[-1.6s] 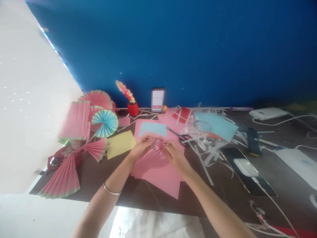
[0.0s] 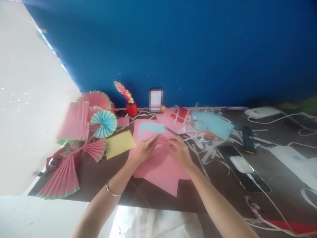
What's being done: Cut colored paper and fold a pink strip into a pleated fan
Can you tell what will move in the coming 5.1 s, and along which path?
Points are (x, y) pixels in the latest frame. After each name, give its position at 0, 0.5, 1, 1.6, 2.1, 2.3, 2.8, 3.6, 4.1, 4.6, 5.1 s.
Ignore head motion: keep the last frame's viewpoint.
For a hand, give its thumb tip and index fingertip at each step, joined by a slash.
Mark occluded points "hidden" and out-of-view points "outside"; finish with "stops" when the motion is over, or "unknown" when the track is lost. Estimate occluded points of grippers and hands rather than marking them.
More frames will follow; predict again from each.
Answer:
left hand: (157, 143)/(159, 134) (157, 145)/(160, 136) (157, 148)/(160, 139) (157, 146)/(160, 143) (157, 145)/(161, 143) (158, 146)/(163, 143) (158, 145)/(159, 136) (160, 142)/(159, 140) (154, 139)/(154, 135) stops
right hand: (166, 144)/(166, 145) (165, 145)/(163, 146) (165, 147)/(164, 150) (167, 146)/(166, 146) (167, 145)/(167, 144) (166, 145)/(166, 141) (169, 140)/(168, 138) (171, 139)/(169, 141) (165, 142)/(163, 140) (161, 143)/(160, 143) (162, 143)/(160, 139)

